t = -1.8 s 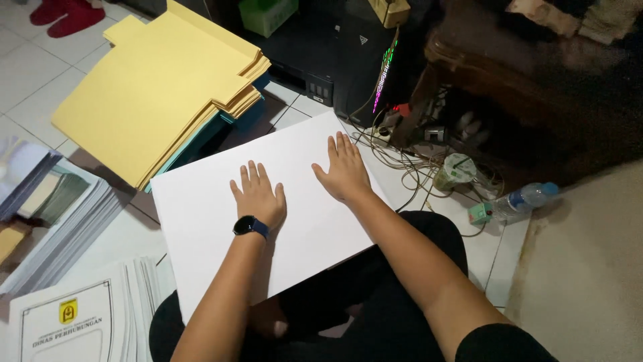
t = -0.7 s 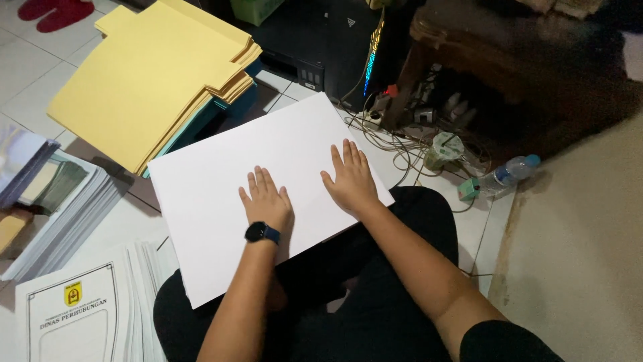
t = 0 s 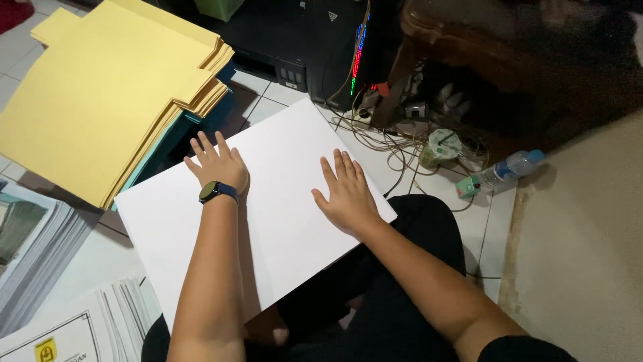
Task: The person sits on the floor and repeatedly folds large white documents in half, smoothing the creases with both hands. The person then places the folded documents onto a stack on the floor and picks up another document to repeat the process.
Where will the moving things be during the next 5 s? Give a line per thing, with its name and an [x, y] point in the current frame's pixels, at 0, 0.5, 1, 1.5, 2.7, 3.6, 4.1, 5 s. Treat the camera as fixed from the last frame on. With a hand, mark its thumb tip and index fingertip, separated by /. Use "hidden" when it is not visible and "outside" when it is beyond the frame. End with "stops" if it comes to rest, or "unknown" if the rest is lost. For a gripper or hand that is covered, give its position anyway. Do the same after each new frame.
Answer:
white printed folder with yellow emblem: [52, 345] [52, 345] [52, 345] [52, 345] [52, 345] [52, 345] [52, 345] outside
left hand: [232, 150]/[215, 137] [249, 197]/[237, 177] [259, 220]/[244, 197] [249, 218]/[231, 199] [241, 174]/[231, 155] [248, 173]/[235, 154] [296, 309]/[294, 281] outside
right hand: [313, 191]/[324, 162] [310, 193]/[322, 164] [306, 202]/[310, 173] [245, 191]/[225, 171] [311, 184]/[316, 158] [312, 184]/[317, 159] [295, 204]/[293, 179] outside

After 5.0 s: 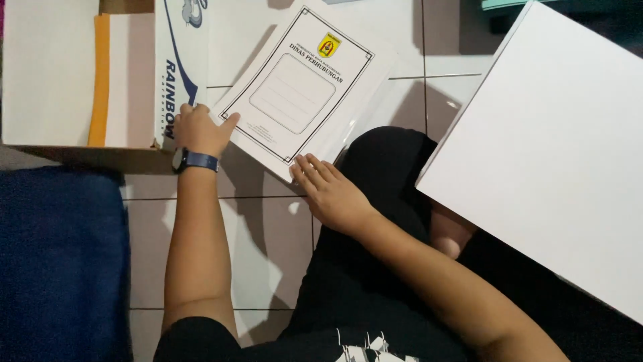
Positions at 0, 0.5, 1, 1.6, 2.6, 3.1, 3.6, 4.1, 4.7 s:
white printed folder with yellow emblem: [294, 90] [286, 88] [607, 101] outside outside outside outside outside outside
left hand: [236, 118]/[205, 115] [201, 110]/[197, 107] unknown
right hand: [308, 201]/[293, 168] [306, 197]/[304, 168] [591, 240]/[584, 210] outside outside outside outside outside outside

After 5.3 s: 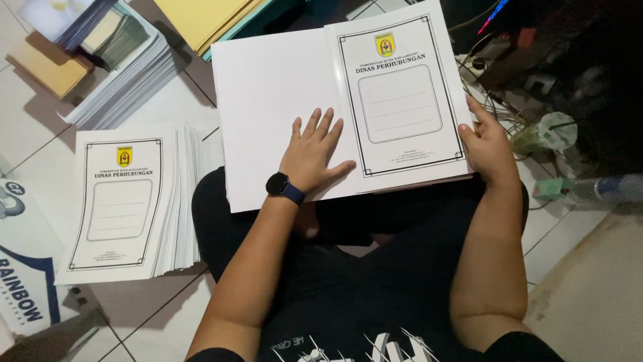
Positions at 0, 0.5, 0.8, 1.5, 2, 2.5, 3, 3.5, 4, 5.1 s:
white printed folder with yellow emblem: [397, 101] [396, 105] [397, 104] [395, 106] [399, 108] [369, 103] [338, 122] stops
left hand: [357, 164]/[342, 122] [357, 169]/[341, 123] [357, 170]/[342, 123] [357, 170]/[341, 122] [359, 169]/[342, 123] [339, 153]/[340, 126] [113, 154]/[130, 87] [344, 119]/[344, 98] [335, 121]/[341, 96] [325, 122]/[327, 90]
right hand: [465, 127]/[471, 96] [461, 134]/[467, 101] [459, 134]/[465, 101] [460, 133]/[466, 110] [484, 115]/[468, 103] [386, 125]/[359, 121] [352, 159]/[340, 135] [353, 158]/[342, 132] [354, 159]/[343, 130] [329, 88]/[326, 59]

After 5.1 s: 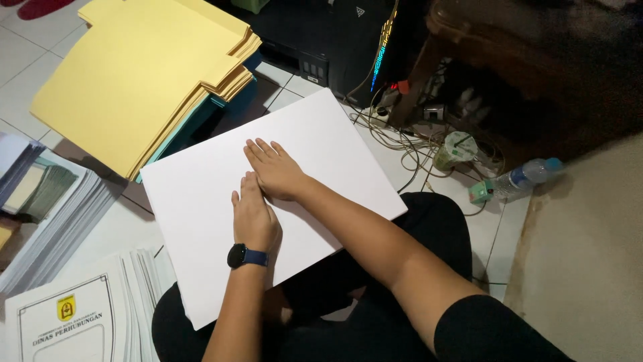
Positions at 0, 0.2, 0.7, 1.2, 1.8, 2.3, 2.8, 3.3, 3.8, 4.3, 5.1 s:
left hand: [260, 203]/[252, 175] [259, 205]/[252, 176] [260, 201]/[256, 178] [275, 188]/[268, 168] [253, 133]/[244, 122] [251, 134]/[243, 124] [183, 226]/[145, 226] [197, 232]/[162, 224] [295, 194]/[281, 170] [275, 189]/[268, 167] [285, 184]/[270, 162]
right hand: [254, 173]/[244, 150] [245, 156]/[237, 135] [256, 167]/[247, 146] [306, 202]/[302, 177] [308, 200]/[304, 176] [361, 170]/[370, 148] [371, 164]/[372, 155] [379, 167]/[379, 159] [379, 170]/[384, 158] [288, 196]/[280, 175] [336, 148]/[343, 126]

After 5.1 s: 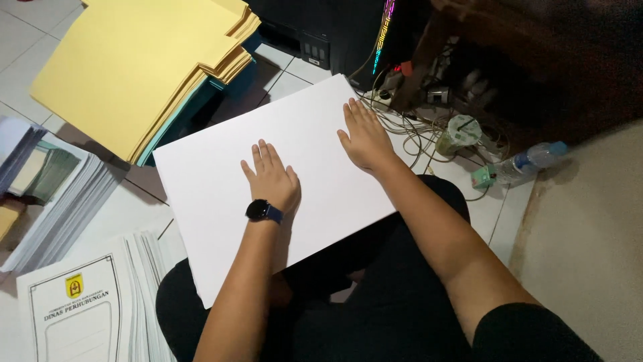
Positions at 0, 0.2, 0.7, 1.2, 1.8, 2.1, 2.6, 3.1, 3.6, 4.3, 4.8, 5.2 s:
left hand: [287, 168]/[272, 146] [282, 140]/[266, 121] [277, 148]/[263, 131] [299, 206]/[279, 183] [296, 205]/[275, 183] [295, 204]/[277, 184] [287, 143]/[269, 128] [279, 149]/[263, 132] [311, 229]/[298, 198] [309, 227]/[295, 197] [295, 175]/[274, 155] [272, 125]/[254, 113]
right hand: [338, 131]/[345, 109] [339, 132]/[346, 108] [337, 132]/[346, 108] [300, 154]/[303, 128] [254, 137]/[256, 116] [323, 123]/[337, 101] [330, 125]/[344, 102] [331, 124]/[344, 101] [319, 135]/[330, 105] [269, 135]/[273, 109] [322, 121]/[340, 99] [323, 119]/[341, 98]

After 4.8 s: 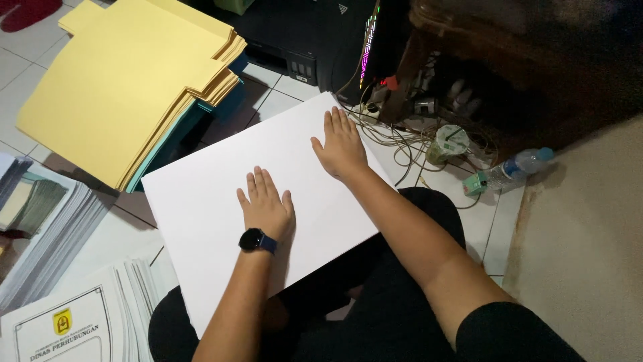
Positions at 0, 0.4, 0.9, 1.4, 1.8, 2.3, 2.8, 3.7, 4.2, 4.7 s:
left hand: [286, 192]/[265, 173] [262, 144]/[243, 132] [285, 205]/[269, 184] [303, 248]/[288, 220] [301, 248]/[287, 220] [300, 239]/[285, 211] [259, 141]/[244, 129] [305, 241]/[288, 212] stops
right hand: [311, 138]/[328, 115] [312, 136]/[329, 114] [308, 139]/[325, 115] [277, 196]/[267, 172] [248, 162]/[238, 145] [301, 136]/[304, 116] [317, 134]/[326, 113] stops

